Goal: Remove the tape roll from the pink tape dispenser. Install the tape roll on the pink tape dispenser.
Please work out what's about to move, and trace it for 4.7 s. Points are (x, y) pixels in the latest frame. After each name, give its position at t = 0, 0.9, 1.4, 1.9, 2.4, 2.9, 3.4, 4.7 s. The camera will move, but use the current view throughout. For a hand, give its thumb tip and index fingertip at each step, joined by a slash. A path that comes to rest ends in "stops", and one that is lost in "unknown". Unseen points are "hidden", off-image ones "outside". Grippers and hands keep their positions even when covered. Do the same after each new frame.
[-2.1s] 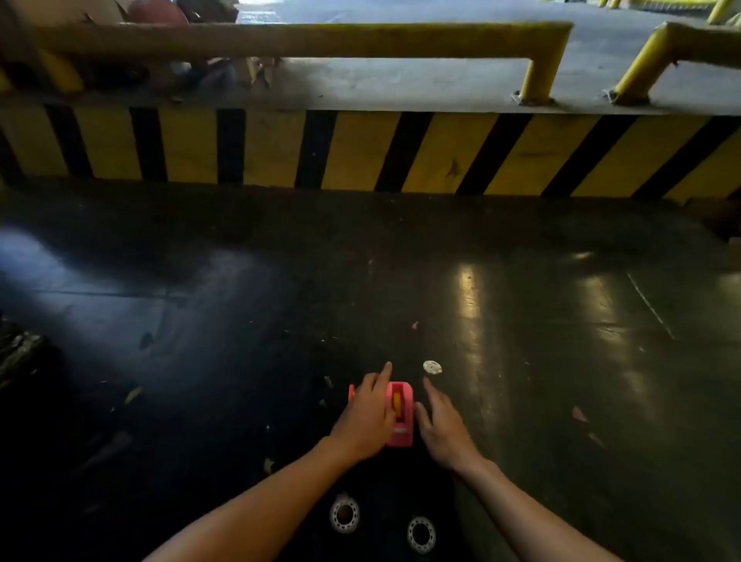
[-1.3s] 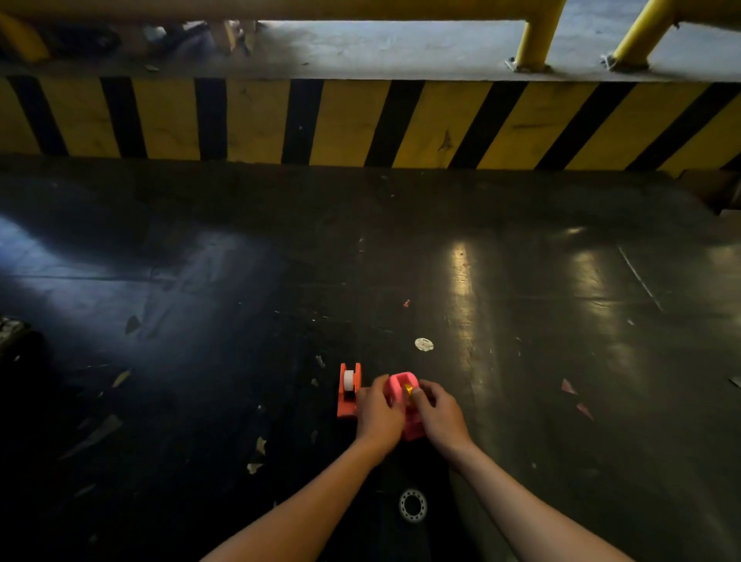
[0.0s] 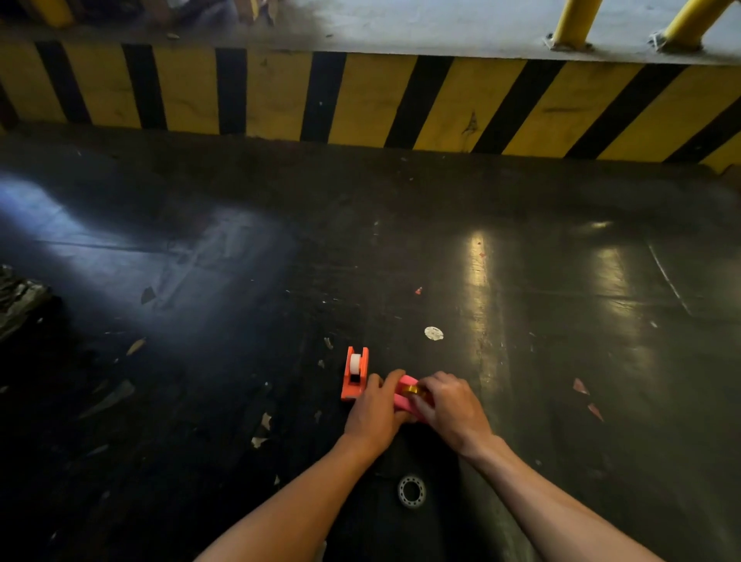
yellow tape roll: (413, 389) (426, 402) (453, 453) stops
clear tape roll: (411, 491) (411, 491) (411, 491) (409, 485) (410, 390) (405, 388) (409, 393) (417, 398)
small clear plastic spindle: hidden (420, 403) (380, 408) (383, 408) (394, 386) (400, 385) (404, 391) (415, 397)
left hand: (416, 412)/(404, 369) (424, 415)/(421, 397) (385, 411)/(386, 394) (386, 410)/(389, 396) (394, 392)/(391, 376) (401, 392)/(398, 372) (401, 393)/(402, 371) (411, 400)/(405, 382)
right hand: (412, 393)/(416, 387) (431, 404)/(425, 405) (450, 464)/(458, 459) (405, 493)/(402, 456) (417, 396)/(417, 380) (416, 394)/(411, 377) (421, 398)/(416, 382) (426, 399)/(424, 384)

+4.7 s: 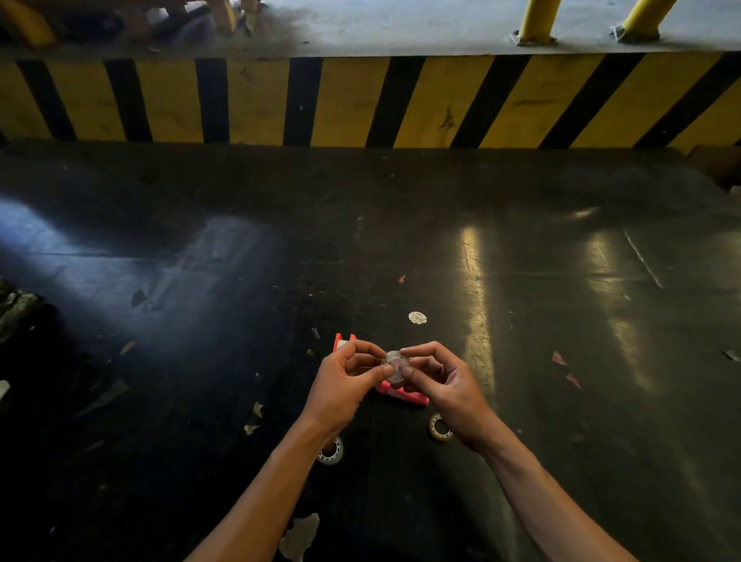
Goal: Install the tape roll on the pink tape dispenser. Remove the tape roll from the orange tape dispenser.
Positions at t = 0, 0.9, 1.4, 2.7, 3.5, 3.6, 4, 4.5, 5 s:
pink tape dispenser: (404, 387) (404, 387) (400, 382) (403, 382) (405, 382) (405, 381) (403, 381) (417, 342) (419, 345)
clear tape roll: (396, 369) (405, 359) (395, 370) (399, 375) (400, 376) (400, 375) (398, 375) (420, 337) (420, 337)
left hand: (391, 372)/(385, 356) (396, 372)/(392, 336) (389, 378)/(398, 351) (392, 377)/(393, 357) (390, 377)/(393, 362) (392, 377)/(393, 361) (368, 364)/(380, 333) (354, 366)/(334, 327) (355, 370)/(337, 339)
right hand: (404, 369)/(402, 356) (406, 362)/(411, 354) (400, 376)/(399, 370) (422, 374)/(416, 368) (430, 386)/(436, 384) (430, 386)/(432, 384) (422, 367)/(424, 352) (399, 356)/(429, 327) (362, 359)/(372, 344)

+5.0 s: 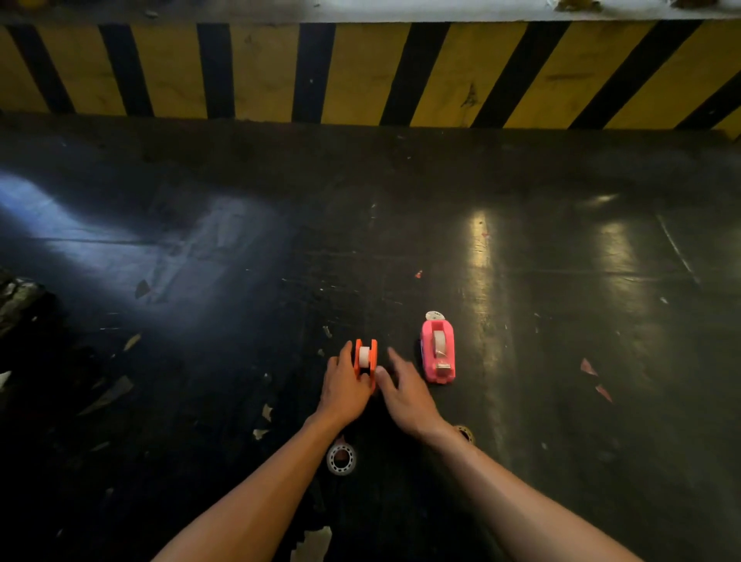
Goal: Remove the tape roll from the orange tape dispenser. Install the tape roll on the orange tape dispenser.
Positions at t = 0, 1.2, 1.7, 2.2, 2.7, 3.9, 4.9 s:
orange tape dispenser body: (369, 364) (414, 404) (413, 398) (424, 403) (416, 408) (394, 413) (398, 410)
orange dispenser side cover: (357, 360) (343, 384) (338, 393) stops
clear tape roll: (342, 459) (342, 459) (342, 459) (342, 459) (345, 453) (370, 395) (376, 405)
white tape roll: (365, 357) (407, 387) (386, 384) (373, 407) stops
left hand: (369, 375)/(350, 340) (356, 374)/(340, 355) (388, 380)/(385, 365) (373, 398)/(366, 388) (359, 463)/(351, 425) (369, 386)/(376, 389) (370, 395)/(379, 383)
right hand: (378, 366)/(387, 348) (411, 387)/(414, 377) (414, 385)/(416, 374) (426, 386)/(427, 377) (419, 392)/(420, 382) (391, 397)/(403, 374) (392, 398)/(395, 367)

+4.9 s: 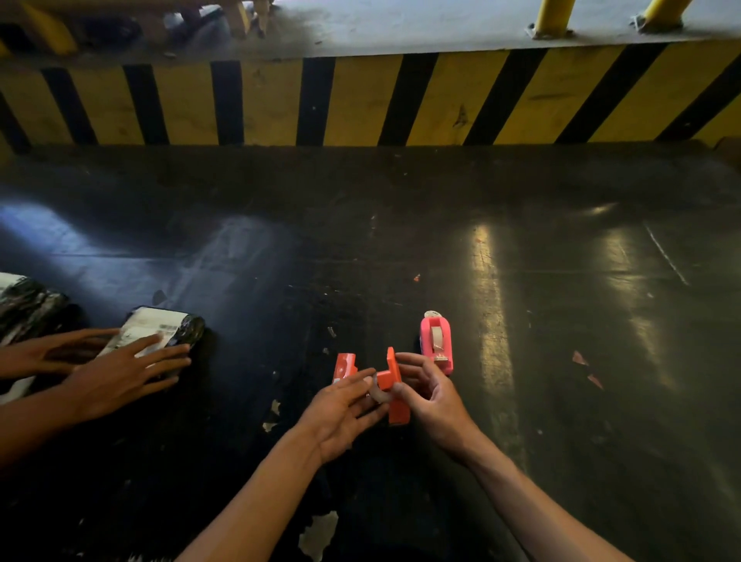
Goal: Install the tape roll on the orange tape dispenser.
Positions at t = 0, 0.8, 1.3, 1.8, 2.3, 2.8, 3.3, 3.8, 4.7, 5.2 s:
orange tape dispenser body: (396, 388) (396, 397) (395, 398) (398, 398) (402, 396) (401, 384) (399, 389) (394, 388) (383, 444) (377, 446)
orange dispenser side cover: (344, 371) (344, 371) (344, 371) (344, 371) (348, 365) (375, 373) (377, 383) (378, 386) (377, 456) (370, 457)
clear tape roll: (377, 392) (388, 377) (385, 379) (395, 378) (398, 379) (400, 368) (396, 373) (390, 372) (370, 443) (370, 444)
left hand: (371, 381)/(380, 372) (388, 388)/(390, 362) (381, 385)/(390, 371) (391, 386)/(387, 361) (354, 372)/(343, 341) (379, 369)/(379, 342) (385, 378)/(382, 348) (379, 380)/(381, 354) (372, 456)/(375, 420) (377, 462)/(373, 409)
right hand: (391, 382)/(394, 354) (400, 376)/(395, 372) (398, 380)/(392, 367) (400, 384)/(395, 369) (405, 383)/(400, 368) (405, 374)/(403, 356) (404, 376)/(401, 359) (399, 374)/(396, 358) (394, 467)/(384, 416) (380, 425)/(380, 400)

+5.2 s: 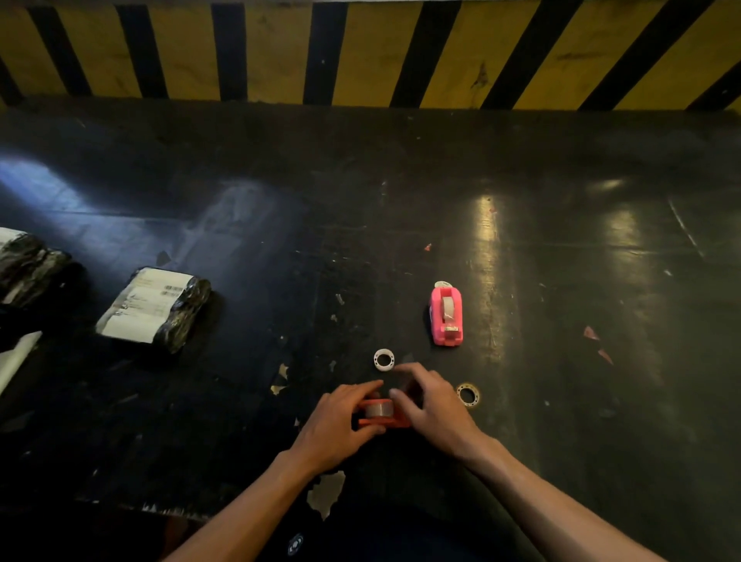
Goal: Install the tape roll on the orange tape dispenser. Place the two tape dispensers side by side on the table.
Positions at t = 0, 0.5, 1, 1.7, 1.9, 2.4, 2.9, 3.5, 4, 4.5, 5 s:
orange tape dispenser body: (386, 411) (377, 411) (384, 401) (384, 402) (384, 402) (373, 405) (403, 316) (405, 313) (405, 313) hidden hidden
orange dispenser side cover: (382, 422) (370, 421) (382, 413) (381, 413) (381, 413) (368, 416) (393, 315) (394, 312) (395, 312) hidden hidden
yellow tape roll: (468, 395) (468, 395) (468, 395) (468, 395) (468, 395) (468, 395) (468, 395) (468, 395) (438, 405) (364, 306) hidden
clear tape roll: (380, 409) (374, 411) (371, 401) (371, 401) (372, 402) (365, 403) (383, 356) (403, 303) (403, 304) hidden hidden
white tape roll: (384, 359) (384, 359) (384, 359) (384, 359) (384, 359) (384, 359) (384, 359) (384, 359) (384, 367) (341, 312) (348, 311)
left hand: (385, 426)/(382, 376) (384, 424)/(382, 389) (373, 419)/(372, 386) (372, 416)/(375, 389) (372, 415)/(377, 384) (321, 381)/(307, 346) (328, 374)/(316, 345) (331, 373)/(319, 346) (389, 375)/(390, 350) (347, 318)/(341, 298) (348, 323)/(336, 289)
right hand: (390, 391)/(390, 367) (378, 400)/(379, 379) (426, 392)/(421, 384) (412, 397)/(413, 391) (415, 401)/(412, 392) (374, 429)/(349, 382) (386, 305)/(403, 287) (406, 291)/(417, 287) (436, 411)/(426, 383) (364, 310)/(364, 294) (361, 301)/(370, 293)

